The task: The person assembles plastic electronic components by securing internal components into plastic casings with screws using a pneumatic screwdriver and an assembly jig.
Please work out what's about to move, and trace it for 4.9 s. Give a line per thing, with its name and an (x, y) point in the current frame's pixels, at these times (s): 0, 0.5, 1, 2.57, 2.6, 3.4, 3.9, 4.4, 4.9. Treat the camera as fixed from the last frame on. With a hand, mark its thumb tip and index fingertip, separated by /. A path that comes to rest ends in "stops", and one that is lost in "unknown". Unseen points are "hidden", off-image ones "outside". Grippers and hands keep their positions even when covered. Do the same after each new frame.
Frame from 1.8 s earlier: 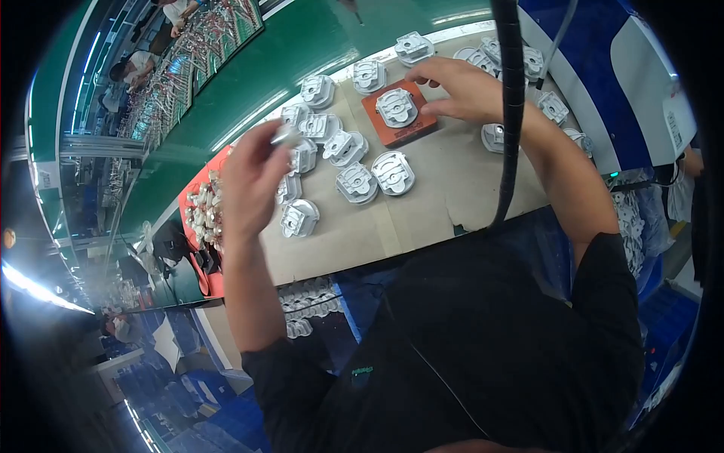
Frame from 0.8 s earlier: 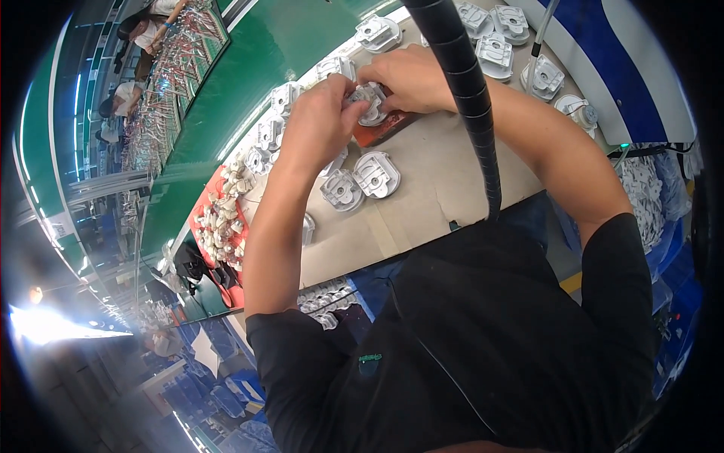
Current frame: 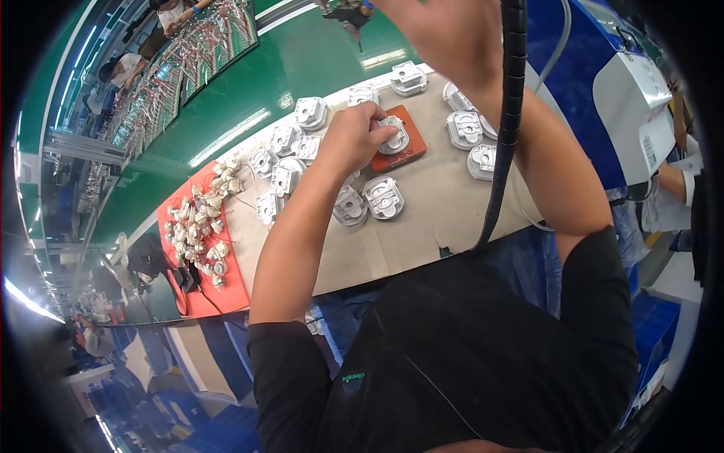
white plastic casing: (393, 136) (400, 130) (402, 131) (402, 131) (402, 132) (396, 130) (398, 133) (226, 280) (301, 351)
small wired motor: (381, 125) (393, 119) (398, 119) (404, 122) (404, 122) (394, 122) (393, 123) (220, 296) (299, 355)
pneumatic screwdriver: (348, 14) (381, 46) (407, 77) (376, 87) (376, 88) (398, 11) outside stops
white plastic casing: hidden hidden hidden hidden hidden (442, 24) (442, 24) (440, 27) (455, 6)
left hand: (398, 127)/(387, 117) (401, 123)/(389, 113) (401, 125)/(390, 115) (396, 144)/(383, 120) (396, 144)/(383, 120) (399, 134)/(382, 108) (397, 128)/(389, 112) (226, 300)/(211, 290) (301, 353)/(297, 358)

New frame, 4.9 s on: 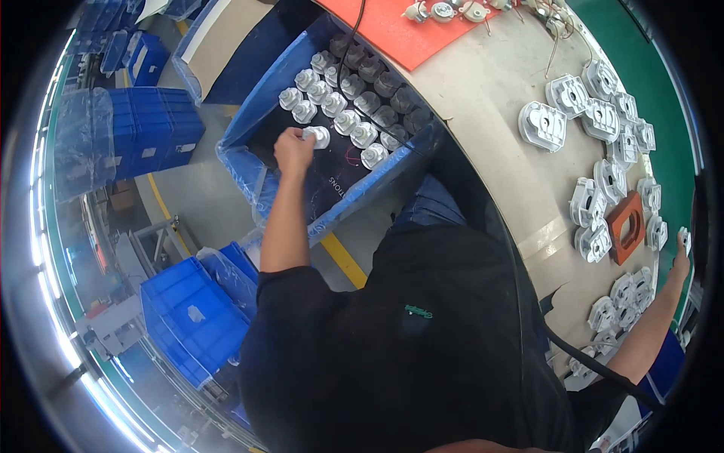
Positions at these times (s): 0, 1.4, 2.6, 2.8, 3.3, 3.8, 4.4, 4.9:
white plastic casing: (318, 137) (322, 121) (322, 121) (322, 121) (322, 121) (322, 121) hidden hidden
white plastic casing: (684, 240) (639, 230) stops
small wired motor: hidden hidden (535, 12) (537, 19) (537, 4) (661, 115) (641, 211) (639, 210)
left hand: (310, 135)/(298, 133) outside (534, 9)/(526, 2) (518, 13)/(528, 5) (524, 12)/outside (651, 121)/(666, 102) (642, 222)/(638, 196) (638, 217)/(643, 204)
right hand: (677, 230)/(675, 247) (615, 255)/(644, 212) unknown

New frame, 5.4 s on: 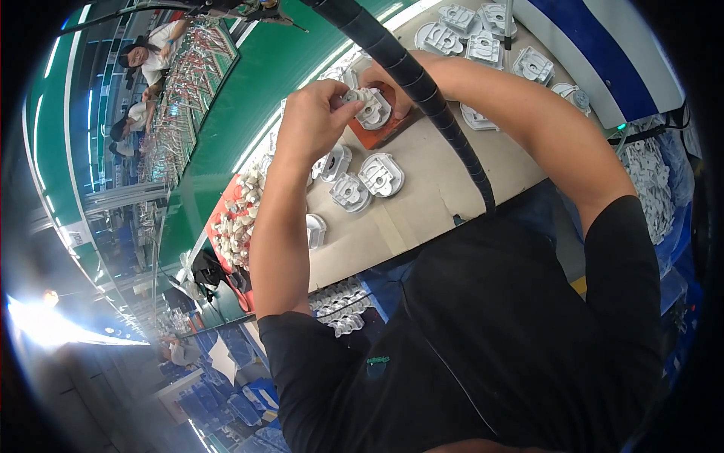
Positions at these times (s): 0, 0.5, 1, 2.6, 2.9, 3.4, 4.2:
pneumatic screwdriver: (243, 8) (243, 8) hidden (272, 0) (325, 51) (330, 61) (331, 68)
small wired motor: (354, 99) (356, 103) (356, 102) (370, 102) stops
left hand: (361, 106)/(349, 93) (361, 111)/(347, 102) (360, 112)/(349, 98) (380, 111)/(372, 94) (378, 110)/(369, 94) (378, 111)/(369, 96) (374, 128)/(360, 96)
right hand: (402, 118)/(374, 91) (399, 119)/(369, 93) (386, 109)/(375, 92) (130, 0)/outside (220, 32)/outside (223, 45)/(229, 7) (167, 56)/(184, 17)

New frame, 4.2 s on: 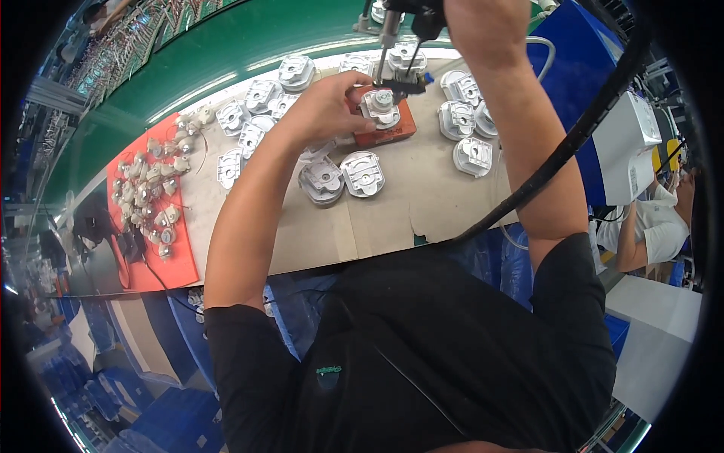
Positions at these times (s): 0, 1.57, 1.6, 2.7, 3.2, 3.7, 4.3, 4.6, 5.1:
pneumatic screwdriver: (412, 51) outside stops
white plastic casing: (381, 110) (387, 114) (389, 113) (180, 307) (267, 334) (258, 327) stops
small wired motor: (384, 100) hidden hidden (180, 318) (262, 339) hidden hidden hidden hidden
white plastic casing: (385, 11) (385, 11) (385, 11) (318, 16) (391, 0) (398, 62) (386, 108) (389, 113) (380, 108)
left hand: (369, 125)/(368, 90) (386, 107)/(378, 95) (387, 107)/(379, 93) (178, 320)/(175, 319) (260, 337)/(260, 342) (249, 324)/(257, 329) (152, 303)/(153, 303) (149, 257)/(147, 258) (166, 253)/(160, 250)
right hand: outside outside (429, 22)/outside (317, 26)/(332, 6) (392, 8)/(403, 6) (411, 82)/(401, 41) (407, 101)/(370, 85) (414, 97)/(384, 83) (409, 131)/(380, 79)

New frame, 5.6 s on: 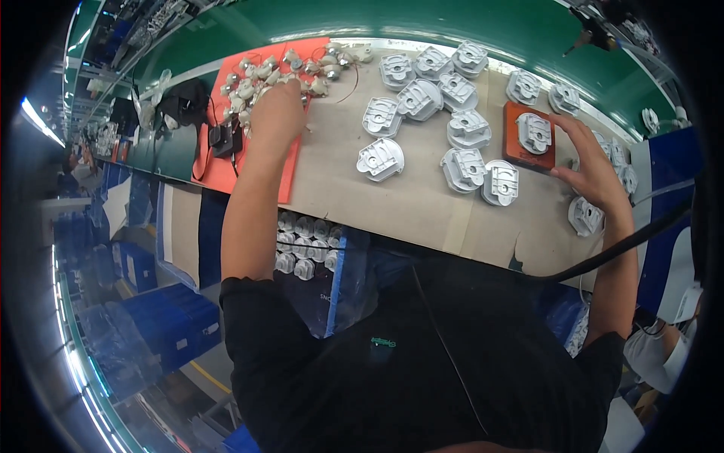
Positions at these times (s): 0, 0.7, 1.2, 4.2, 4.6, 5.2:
pneumatic screwdriver: (600, 25) (600, 25) (600, 25) hidden hidden (582, 93)
small wired motor: hidden (282, 55) (500, 47) (542, 124) (546, 126) (538, 123)
left hand: (299, 102)/(294, 89) (270, 44)/(277, 45) (471, 24)/(482, 20) (534, 127)/(541, 115) (534, 132)/(536, 113) (530, 132)/(531, 112)
right hand: (559, 175)/(554, 116) (567, 178)/(572, 133) (566, 177)/(575, 137) unknown

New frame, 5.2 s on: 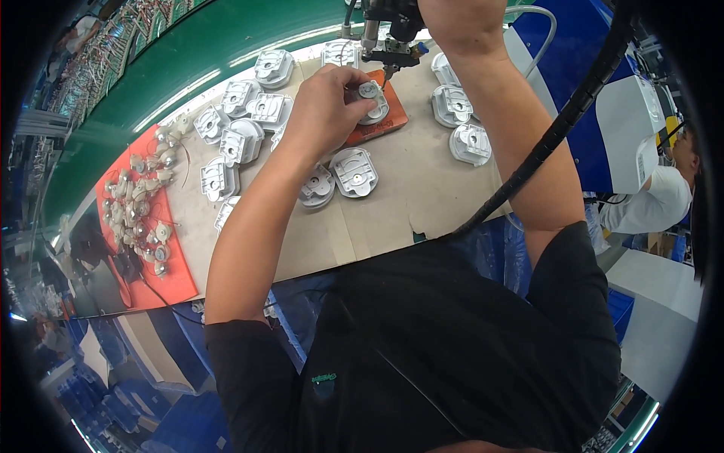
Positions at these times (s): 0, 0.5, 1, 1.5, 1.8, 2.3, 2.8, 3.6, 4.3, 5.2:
pneumatic screwdriver: (393, 31) (399, 36) (398, 20) (371, 34) (371, 37) (363, 50) (365, 44) (367, 36) (364, 37) outside
left hand: (370, 102)/(362, 81) (377, 99)/(370, 80) (358, 116)/(350, 67) (326, 122)/(315, 81) (324, 124)/(310, 85) (317, 126)/(305, 88) (299, 124)/(282, 92) (325, 135)/(307, 114) (296, 147)/(279, 126) (365, 92)/(346, 86)

